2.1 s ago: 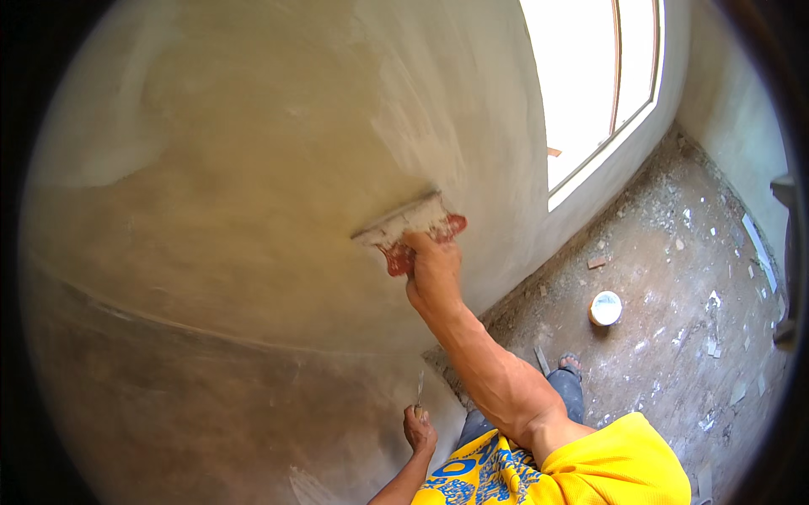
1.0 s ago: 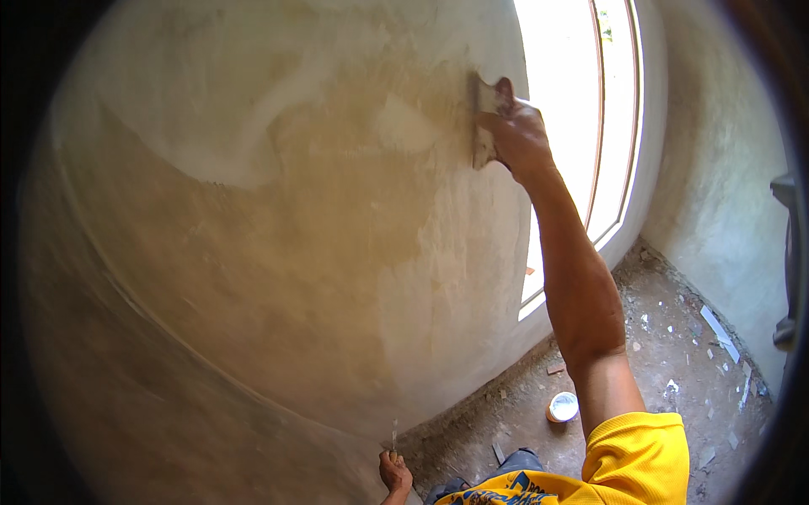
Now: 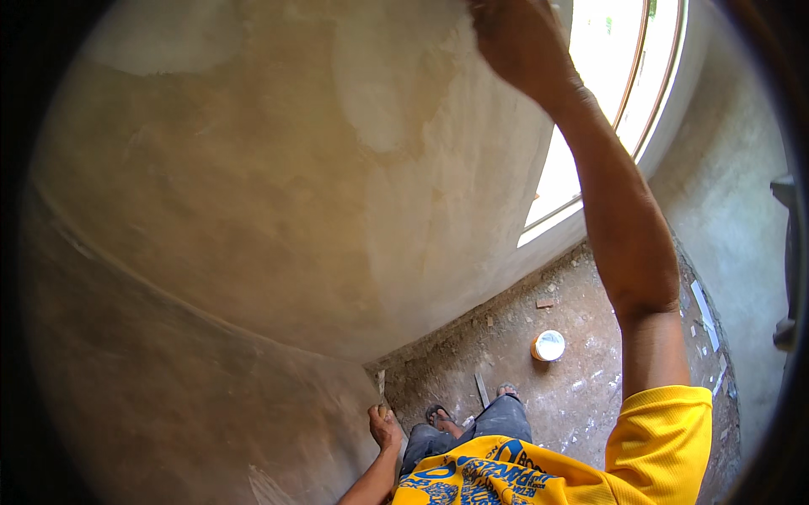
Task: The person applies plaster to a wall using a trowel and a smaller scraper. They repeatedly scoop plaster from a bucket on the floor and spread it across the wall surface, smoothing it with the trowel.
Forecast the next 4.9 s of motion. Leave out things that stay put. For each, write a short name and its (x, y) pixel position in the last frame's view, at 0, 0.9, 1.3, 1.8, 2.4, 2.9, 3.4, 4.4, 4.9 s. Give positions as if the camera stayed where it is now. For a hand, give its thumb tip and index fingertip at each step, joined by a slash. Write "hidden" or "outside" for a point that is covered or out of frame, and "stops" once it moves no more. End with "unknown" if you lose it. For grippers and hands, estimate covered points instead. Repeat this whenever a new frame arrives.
wide red plastering trowel: (475, 8) (448, 241) (327, 193) (398, 156) (409, 256) (414, 297) (418, 343) (516, 400) (528, 398)
small metal scraper with wooden handle: (382, 390) (386, 392) (385, 388) (377, 388) (388, 390) (380, 415) (386, 443) (483, 365) (546, 338)
left hand: (391, 412)/(378, 407) (391, 416)/(379, 409) (390, 411)/(379, 403) (384, 411)/(370, 404) (393, 415)/(382, 406) (388, 434)/(377, 427) (395, 457)/(383, 452) (477, 375)/(472, 369) (541, 341)/(538, 338)
right hand: (484, 9)/outside (445, 266)/(451, 238) (331, 236)/(322, 183) (400, 189)/(382, 145) outside (420, 319)/(410, 301) (416, 345)/(418, 344) (516, 404)/(518, 401) (530, 401)/(527, 402)

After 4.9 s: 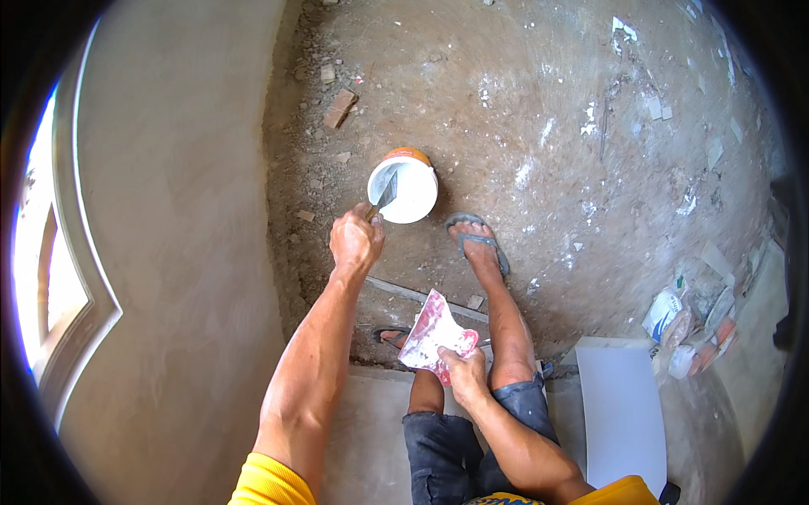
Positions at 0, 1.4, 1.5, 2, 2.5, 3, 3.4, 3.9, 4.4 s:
wide red plastering trowel: (436, 337) (446, 323) (447, 322) (452, 320) (452, 319) (451, 318) (451, 315) (450, 315) (454, 308)
small metal scraper with wooden handle: (383, 198) (386, 200) (386, 197) (407, 185) (408, 187) (391, 194) (398, 189) (384, 201) (391, 218)
left hand: (376, 220)/(369, 210) (380, 218)/(372, 207) (381, 215)/(373, 204) (401, 204)/(400, 195) (397, 205)/(396, 195) (390, 201)/(387, 192) (392, 206)/(388, 200) (381, 216)/(374, 212) (391, 230)/(393, 235)
right hand: (440, 349)/(440, 342) (456, 339)/(457, 323) (457, 339)/(457, 323) (463, 335)/(464, 321) (463, 334)/(464, 321) (461, 334)/(462, 320) (464, 331)/(465, 316) (462, 332)/(463, 314) (466, 322)/(470, 303)

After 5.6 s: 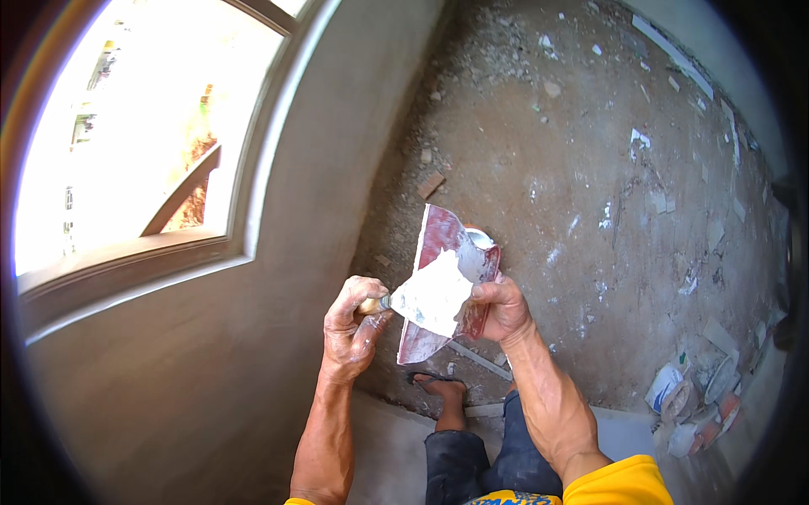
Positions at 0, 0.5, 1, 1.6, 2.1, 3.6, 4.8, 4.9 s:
wide red plastering trowel: (449, 280) (369, 375) (254, 469) (266, 484) outside (345, 361) (336, 340) (336, 336)
small metal scraper with wooden handle: (402, 300) (295, 376) (232, 420) (176, 470) (273, 489) (432, 433) stops
left hand: (388, 319)/(384, 296) (284, 386)/(260, 378) (227, 431)/(206, 429) (197, 497)/(197, 478) (250, 492)/(258, 467) (434, 435)/(428, 433) (434, 442)/(430, 441) (434, 443)/(430, 442)
right hand: (479, 293)/(446, 262) (410, 394)/(357, 325) (305, 501)/(250, 440) (282, 496)/(246, 455) outside (349, 364)/(349, 362) (340, 344)/(339, 343) (341, 339)/(340, 338)

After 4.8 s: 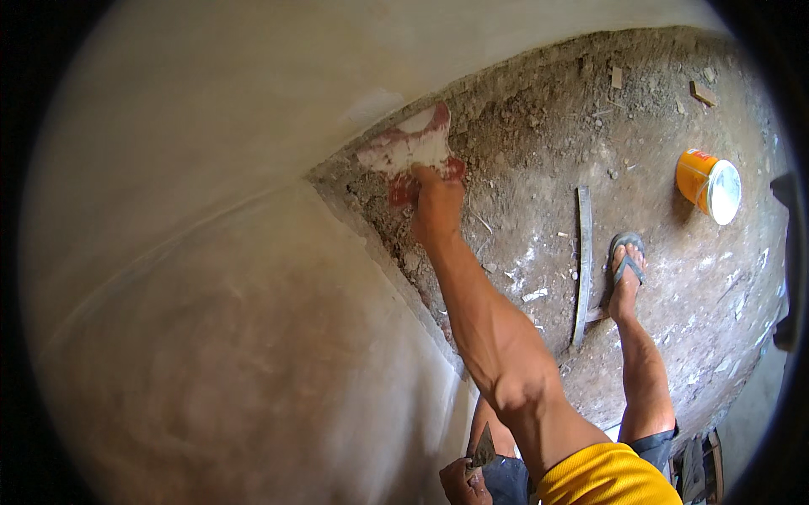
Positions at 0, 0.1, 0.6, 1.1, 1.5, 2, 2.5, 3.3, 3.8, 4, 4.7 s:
wide red plastering trowel: (412, 151) (410, 142) (401, 137) (373, 135) (305, 131) hidden hidden hidden (461, 212) (457, 169) (466, 140)
small metal scraper with wooden handle: (482, 453) (480, 455) (480, 453) (475, 441) (455, 450) (417, 478) hidden hidden hidden hidden hidden
left hand: (480, 468)/(469, 459) (480, 469)/(469, 460) (475, 467)/(469, 464) (477, 458)/(464, 450) (462, 462)/(446, 453) (426, 496)/(406, 486) outside outside (480, 473)/(463, 460) (490, 459)/(478, 449) (487, 460)/(475, 451)
right hand: (416, 167)/(413, 164) (416, 157)/(416, 152) (404, 149)/(402, 138) (374, 155)/(380, 128) (301, 157)/(325, 113) unknown

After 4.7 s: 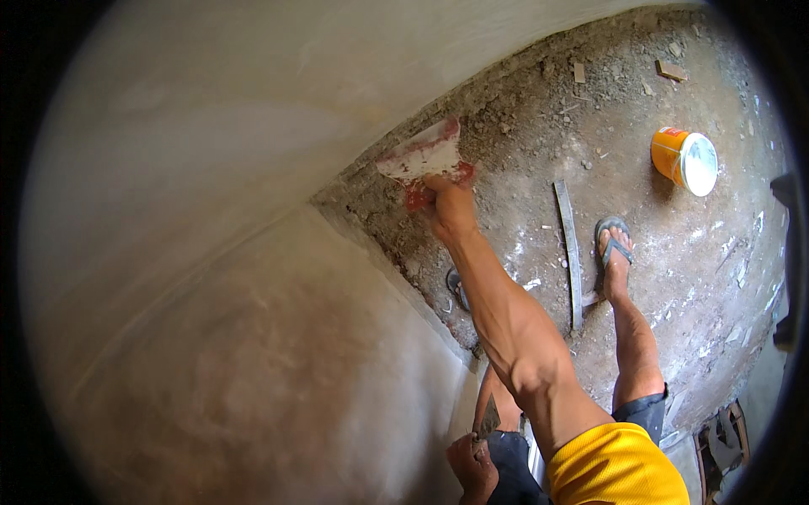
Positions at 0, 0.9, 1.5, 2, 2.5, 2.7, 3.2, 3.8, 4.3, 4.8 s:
wide red plastering trowel: (426, 159) (323, 172) (52, 304) hidden hidden hidden hidden hidden hidden hidden
small metal scraper with wooden handle: hidden hidden hidden (399, 423) (342, 481) (346, 457) (309, 409) (312, 417) (307, 454) (319, 437)
left hand: (485, 444)/(473, 436) (475, 433)/(464, 423) (431, 461)/(413, 447) (399, 479)/(383, 469) (361, 489)/(334, 479) (361, 484)/(327, 474) (343, 437)/(322, 432) (341, 439)/(317, 423) (333, 466)/(307, 455) (342, 451)/(319, 432)
right hand: (425, 173)/(425, 164) (324, 215)/(327, 173) (77, 387)/(64, 281) unknown

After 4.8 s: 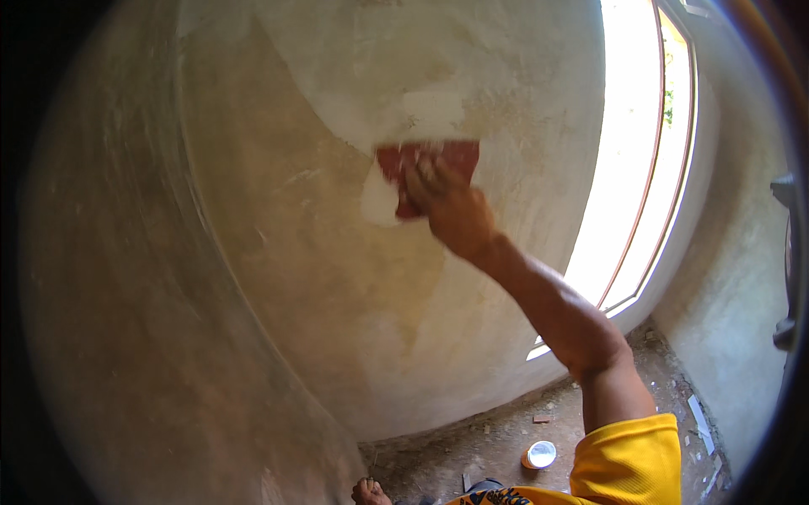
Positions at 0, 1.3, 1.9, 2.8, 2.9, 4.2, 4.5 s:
wide red plastering trowel: (425, 170) (392, 9) (521, 53) outside outside (503, 55) (526, 143)
small metal scraper with wooden handle: (370, 477) hidden hidden hidden hidden (393, 438) (390, 440)
left hand: (378, 482)/(367, 479) (375, 477)/(367, 475) (368, 468)/(359, 465) (369, 465)/(362, 463) (369, 465)/(362, 463) (383, 459)/(377, 458) (386, 464)/(380, 462)
right hand: (434, 201)/(412, 168) (397, 35)/(381, 18) (521, 39)/(520, 38) (370, 2)/outside (375, 7)/(342, 4) (540, 70)/(511, 63) (565, 151)/(537, 131)

